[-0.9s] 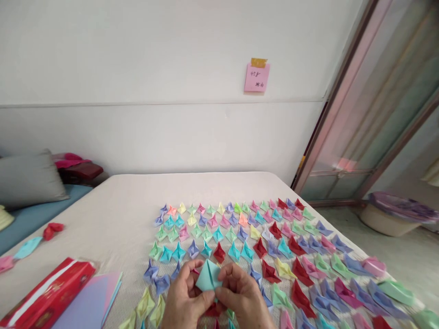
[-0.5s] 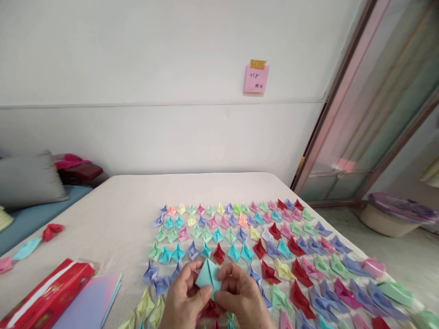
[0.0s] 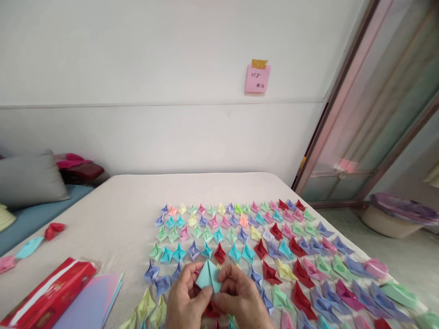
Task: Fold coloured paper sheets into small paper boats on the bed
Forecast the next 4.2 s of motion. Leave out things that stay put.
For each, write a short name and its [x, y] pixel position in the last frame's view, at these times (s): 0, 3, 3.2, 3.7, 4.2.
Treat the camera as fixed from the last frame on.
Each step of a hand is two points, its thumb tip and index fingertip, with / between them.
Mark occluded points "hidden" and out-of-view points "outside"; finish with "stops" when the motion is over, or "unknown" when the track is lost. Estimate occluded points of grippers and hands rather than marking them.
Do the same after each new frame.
light blue folded paper: [209, 278] [207, 284] [213, 289] stops
left hand: [213, 285]/[208, 265] [212, 291]/[208, 271] [216, 301]/[210, 269] [212, 291]/[207, 289] [212, 294]/[209, 296]
right hand: [218, 298]/[221, 282] [222, 299]/[222, 273] [225, 288]/[227, 277] [224, 291]/[230, 287] [221, 292]/[227, 288]

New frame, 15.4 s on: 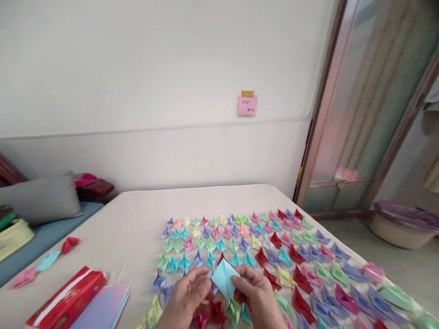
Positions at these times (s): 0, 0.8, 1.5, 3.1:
light blue folded paper: [225, 279] [220, 289] [216, 284] hidden
left hand: [206, 275]/[210, 269] [215, 281]/[216, 276] [217, 283]/[218, 277] unknown
right hand: [230, 274]/[234, 280] [223, 278]/[228, 285] [221, 280]/[227, 286] unknown

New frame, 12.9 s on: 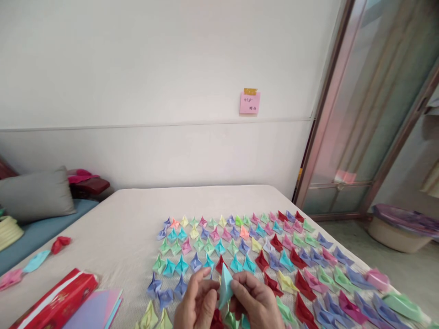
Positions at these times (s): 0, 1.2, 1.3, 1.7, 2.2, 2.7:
light blue folded paper: [225, 287] [220, 288] [220, 288] [221, 290] [221, 297] [220, 286]
right hand: [229, 277]/[230, 291] [223, 294]/[224, 292] [223, 295]/[225, 293] [222, 299]/[226, 299] [222, 294]/[221, 294] [225, 296]/[217, 299]

